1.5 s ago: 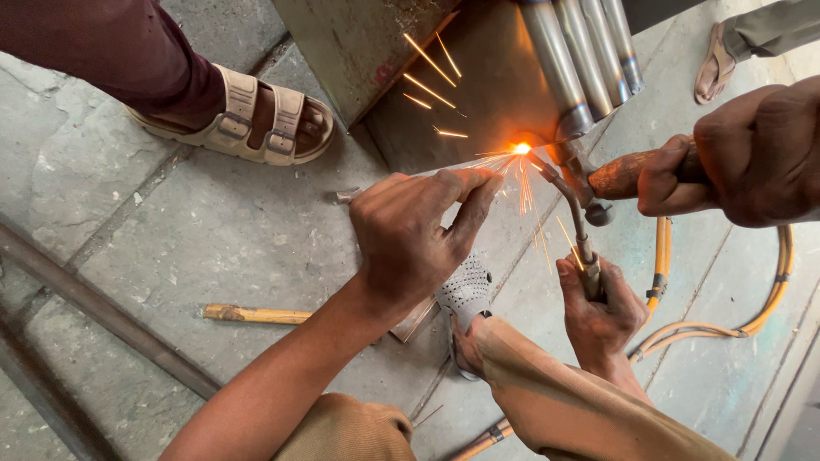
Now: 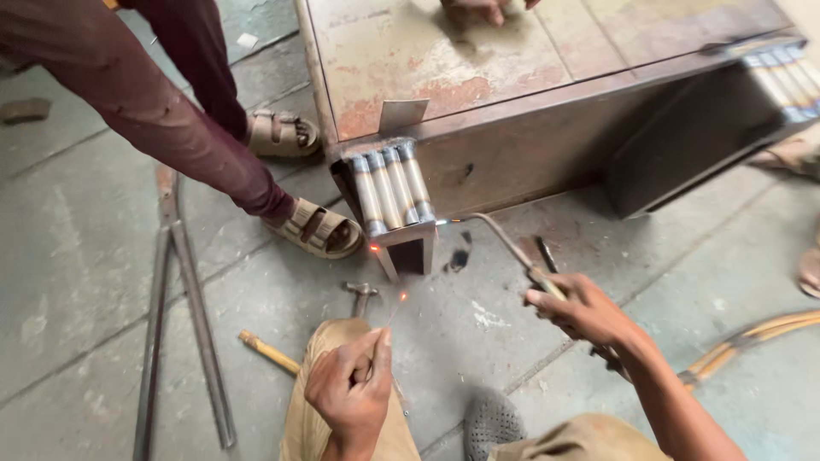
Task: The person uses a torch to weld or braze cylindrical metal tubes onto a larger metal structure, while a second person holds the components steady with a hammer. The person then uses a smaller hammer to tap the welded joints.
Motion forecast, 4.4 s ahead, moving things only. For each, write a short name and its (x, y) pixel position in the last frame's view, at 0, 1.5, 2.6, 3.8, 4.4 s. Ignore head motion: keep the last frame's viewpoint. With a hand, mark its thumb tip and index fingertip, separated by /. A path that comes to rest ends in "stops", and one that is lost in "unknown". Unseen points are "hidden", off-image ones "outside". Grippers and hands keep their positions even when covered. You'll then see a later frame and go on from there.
thin filler rod: (393, 315) (452, 256) (442, 257) (435, 256) (436, 255)
left hand: (386, 323)/(374, 323) (455, 277)/(454, 273) (445, 272)/(448, 281) (439, 272)/(438, 280) (440, 276)/(438, 281)
right hand: (527, 295)/(533, 306) (533, 293)/(539, 297) (526, 295)/(528, 294) (541, 303)/(556, 302) (529, 294)/(530, 287)

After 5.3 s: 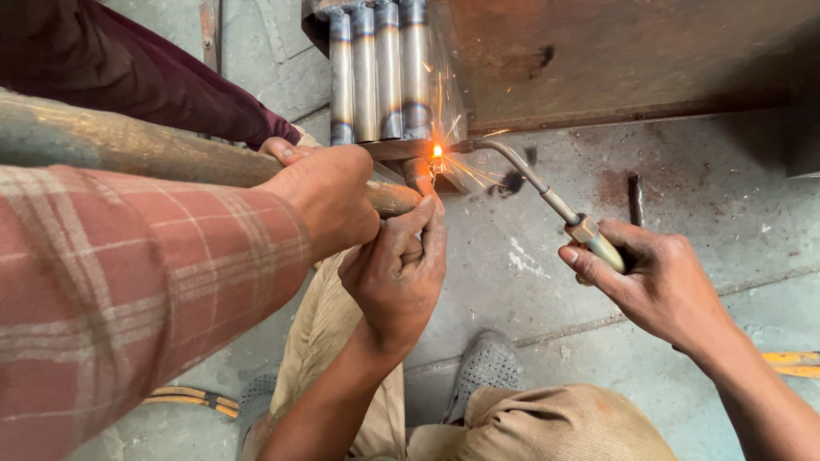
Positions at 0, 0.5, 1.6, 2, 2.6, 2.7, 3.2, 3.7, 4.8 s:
thin filler rod: (433, 179) (432, 184) (433, 180) (435, 187) (435, 177) (438, 178) (463, 252) (437, 189) (427, 182)
left hand: (440, 206)/(428, 206) (440, 209)/(429, 210) (439, 206)/(428, 203) (440, 206)/(431, 204) (439, 204)/(432, 201) (444, 204)/(436, 201) (447, 283)/(446, 274) (430, 220)/(425, 214) (422, 206)/(414, 201)

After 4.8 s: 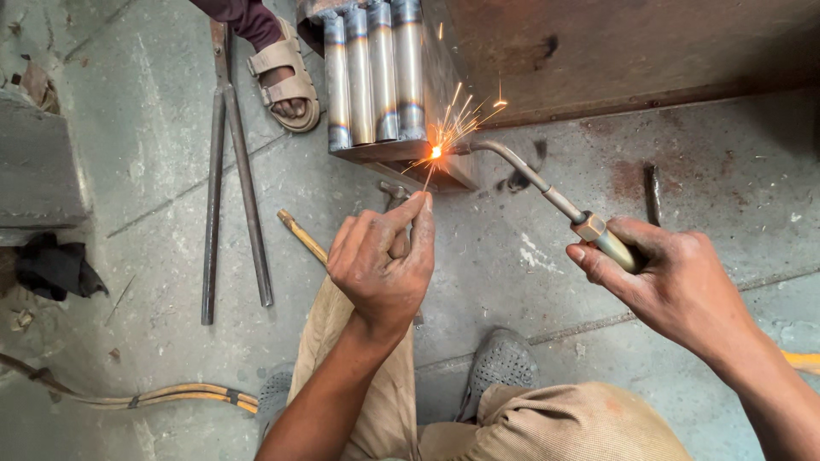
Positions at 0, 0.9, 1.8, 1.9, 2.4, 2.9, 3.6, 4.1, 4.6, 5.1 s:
gas welding torch: (587, 225) (584, 228) (585, 229) (585, 229) (583, 231) (586, 234) (583, 234) (627, 210) (771, 196) outside
left hand: (425, 203)/(416, 199) (425, 202)/(414, 199) (426, 204)/(415, 200) (426, 204)/(416, 201) (426, 203)/(415, 200) (427, 206)/(417, 201) (430, 205)/(419, 206) (429, 204)/(418, 206) (279, 268)/(277, 269) (208, 258)/(206, 254)
right hand: (574, 257)/(592, 244) (571, 257)/(588, 249) (571, 260)/(589, 251) (571, 259)/(590, 250) (570, 261)/(589, 252) (575, 263)/(596, 258) (574, 265)/(593, 253) (614, 249)/(619, 234) (738, 221)/(724, 233) (790, 207)/(793, 243)

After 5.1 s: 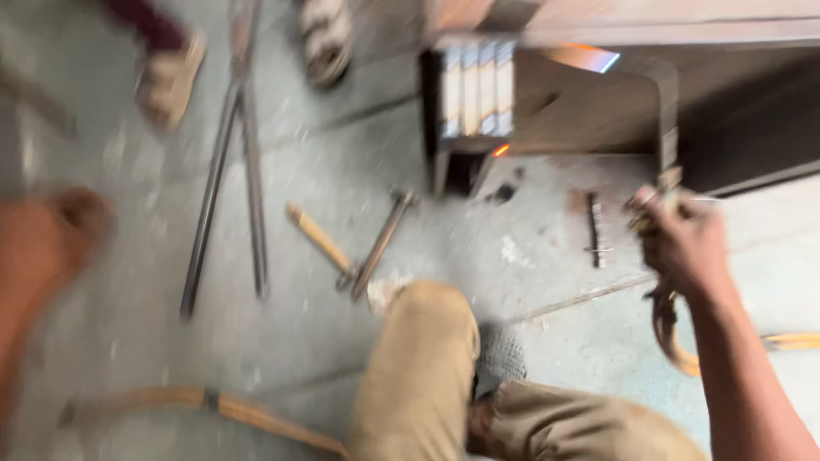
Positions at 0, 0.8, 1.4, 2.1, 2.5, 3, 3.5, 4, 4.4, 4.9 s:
gas welding torch: (669, 179) (545, 215) (540, 212) stops
thin filler rod: hidden (444, 155) (445, 154) (444, 155) (446, 159) (446, 167) (444, 179) stops
small ball-peen hammer with yellow handle: (323, 246) (323, 246) (323, 246) (323, 246) (323, 246) (323, 246) (323, 246) (283, 232) (279, 234) (270, 257)
left hand: (143, 235)/(139, 231) (441, 168)/(460, 192) (446, 163)/(462, 178) (446, 164)/(461, 179) (449, 172)/(460, 184) (448, 178)/(459, 191) (433, 211)/(429, 221) (292, 257)/(295, 245) (291, 259)/(294, 249) (291, 261)/(291, 259)
right hand: (645, 193)/(646, 216) (532, 229)/(532, 232) (525, 226)/(526, 228) (523, 222)/(523, 224) stops

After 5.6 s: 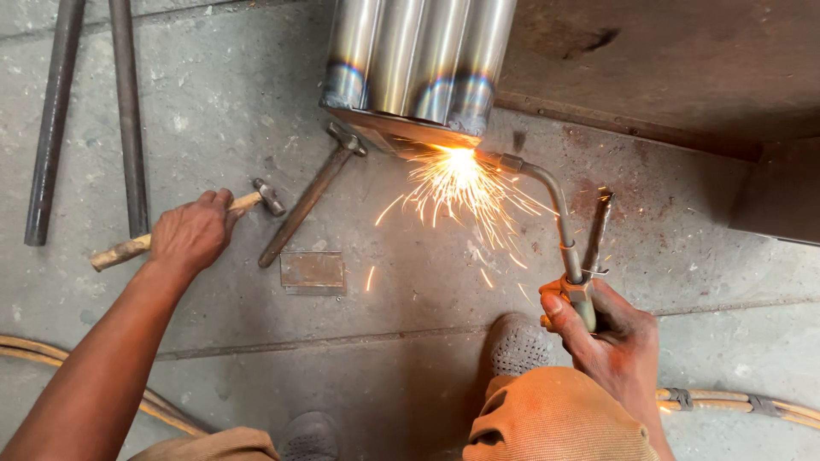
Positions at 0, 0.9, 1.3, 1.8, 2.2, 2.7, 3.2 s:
gas welding torch: (577, 288) (688, 278) (699, 273) (694, 279) (676, 256) (664, 262) (659, 256)
small ball-peen hammer with yellow handle: (190, 228) (345, 297) (336, 203) (373, 206) (391, 183) (415, 173) outside
left hand: (239, 210)/(226, 203) (400, 273)/(382, 220) (416, 221)/(395, 178) (425, 201)/(400, 164) (406, 200)/(361, 196) (438, 115)/(388, 144) (346, 45)/(336, 134)
right hand: (549, 300)/(551, 296) (666, 294)/(660, 283) (670, 292)/(667, 281) (668, 296)/(666, 284) (652, 274)/(655, 265) (640, 280)/(644, 270) (638, 281)/(642, 268)

